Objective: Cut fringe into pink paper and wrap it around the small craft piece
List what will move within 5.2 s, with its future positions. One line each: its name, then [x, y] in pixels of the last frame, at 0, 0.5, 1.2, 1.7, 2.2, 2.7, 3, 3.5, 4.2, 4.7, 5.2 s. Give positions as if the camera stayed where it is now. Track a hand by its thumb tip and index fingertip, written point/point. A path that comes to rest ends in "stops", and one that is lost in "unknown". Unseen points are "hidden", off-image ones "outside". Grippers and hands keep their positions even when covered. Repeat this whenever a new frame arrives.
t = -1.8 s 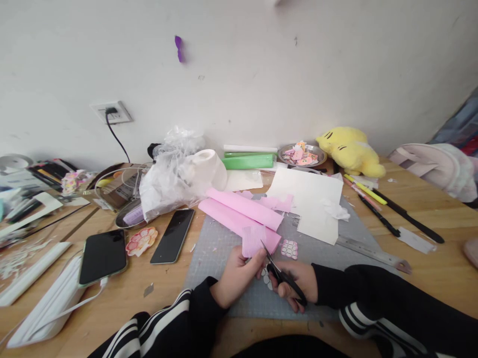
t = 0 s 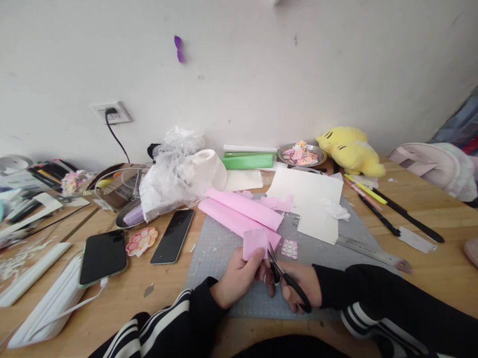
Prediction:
small pink paper piece: [255, 243] [256, 244] [252, 243] [256, 248] [256, 247] [256, 252] [257, 254] [256, 251] [258, 253] [258, 252] [255, 250]
left hand: [266, 248]/[263, 276] [267, 250]/[265, 275] [264, 246]/[264, 272] [271, 253]/[264, 280] [268, 252]/[267, 277] [269, 257]/[267, 283] [271, 260]/[267, 286] [267, 252]/[264, 280] [272, 255]/[266, 282] [272, 255]/[266, 281] [267, 251]/[267, 278]
right hand: [283, 296]/[265, 281] [278, 292]/[262, 280] [282, 304]/[265, 281] [275, 307]/[260, 282] [292, 339]/[263, 285] [285, 323]/[266, 284] [277, 312]/[267, 283] [284, 328]/[264, 284] [276, 313]/[261, 282] [273, 308]/[262, 283] [278, 314]/[263, 282]

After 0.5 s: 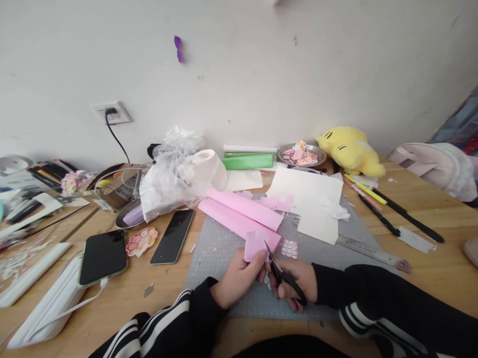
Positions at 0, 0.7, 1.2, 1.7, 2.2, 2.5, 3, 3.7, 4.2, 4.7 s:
small pink paper piece: [255, 245] [252, 243] [256, 248] [256, 248] [256, 253] [257, 255] [256, 252] [258, 253] [258, 253] [255, 251]
left hand: [267, 250]/[265, 275] [264, 246]/[264, 272] [271, 254]/[264, 280] [268, 252]/[267, 277] [269, 257]/[267, 283] [271, 260]/[267, 286] [267, 252]/[264, 280] [272, 255]/[266, 282] [271, 255]/[265, 281] [267, 251]/[266, 278]
right hand: [278, 293]/[262, 281] [281, 305]/[265, 281] [275, 307]/[260, 283] [291, 340]/[263, 285] [285, 323]/[266, 285] [277, 312]/[267, 283] [284, 329]/[264, 284] [275, 313]/[261, 282] [272, 308]/[262, 283] [278, 314]/[263, 282]

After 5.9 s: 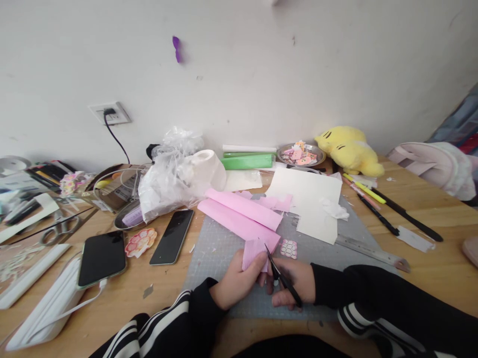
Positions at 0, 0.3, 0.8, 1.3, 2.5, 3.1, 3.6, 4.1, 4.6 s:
left hand: [268, 253]/[265, 279] [266, 250]/[271, 271] [270, 253]/[265, 281] [267, 252]/[260, 284] [266, 250]/[270, 272] [268, 252]/[262, 282] [266, 249]/[261, 283] [267, 251]/[259, 288] [263, 245]/[260, 279]
right hand: [273, 310]/[263, 284] [278, 315]/[264, 284] [272, 309]/[262, 282] [278, 314]/[263, 284] [279, 313]/[264, 282] [270, 300]/[261, 284] [279, 310]/[263, 278] [274, 300]/[265, 276] [276, 293]/[265, 273]

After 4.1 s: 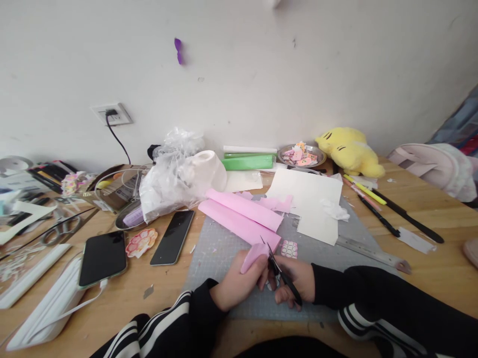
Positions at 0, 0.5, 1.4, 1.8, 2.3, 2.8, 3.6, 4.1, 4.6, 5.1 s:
small pink paper piece: [253, 255] [250, 248] [252, 250] [252, 250] [252, 249] [249, 244] [250, 243] [250, 244] [247, 242] [243, 240]
left hand: [268, 252]/[260, 289] [264, 246]/[261, 280] [266, 248]/[269, 271] [266, 248]/[269, 272] [266, 247]/[268, 273] [262, 244]/[259, 279] [262, 244]/[268, 258] [263, 246]/[265, 265] [259, 242]/[258, 273] [252, 240]/[254, 265]
right hand: [274, 301]/[265, 277] [276, 293]/[265, 274] [279, 298]/[264, 281] [277, 298]/[262, 281] [272, 294]/[266, 278] [283, 303]/[266, 278] [270, 291]/[266, 278] [270, 289]/[264, 276] [273, 291]/[265, 276] [268, 295]/[263, 275]

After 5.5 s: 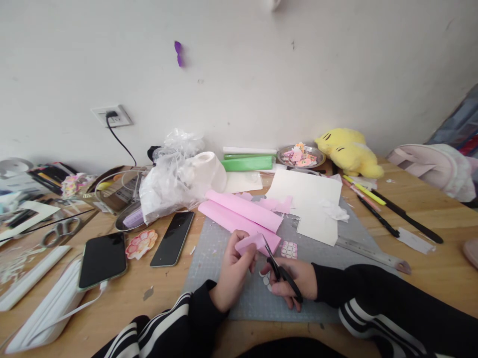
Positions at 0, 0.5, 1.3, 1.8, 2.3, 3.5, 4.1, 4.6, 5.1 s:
small pink paper piece: [249, 243] [241, 237] [249, 240] [252, 237] [246, 246] stops
left hand: [254, 244]/[249, 246] [247, 239]/[250, 259] [252, 245]/[250, 262] [252, 238]/[254, 262] [259, 245]/[259, 267] [261, 247]/[257, 266] [257, 242]/[258, 259] [255, 242]/[257, 260] [260, 245]/[258, 264]
right hand: [268, 293]/[263, 275] [267, 292]/[263, 275] [267, 293]/[264, 277] [268, 294]/[265, 279] [268, 292]/[264, 278] [268, 292]/[267, 281] [268, 291]/[270, 284] [267, 293]/[273, 285] [270, 297]/[270, 288]

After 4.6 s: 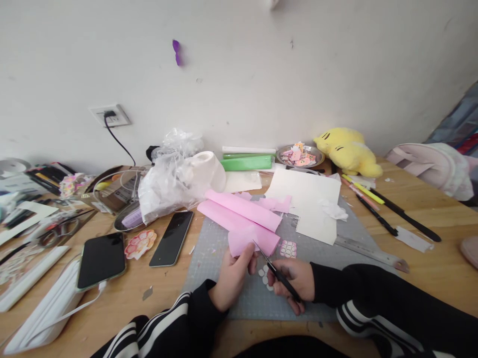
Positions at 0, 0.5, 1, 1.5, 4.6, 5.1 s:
left hand: [253, 241]/[256, 260] [259, 245]/[257, 263] [258, 245]/[255, 266] [258, 243]/[256, 260] [262, 247]/[260, 268] [259, 245]/[260, 272]

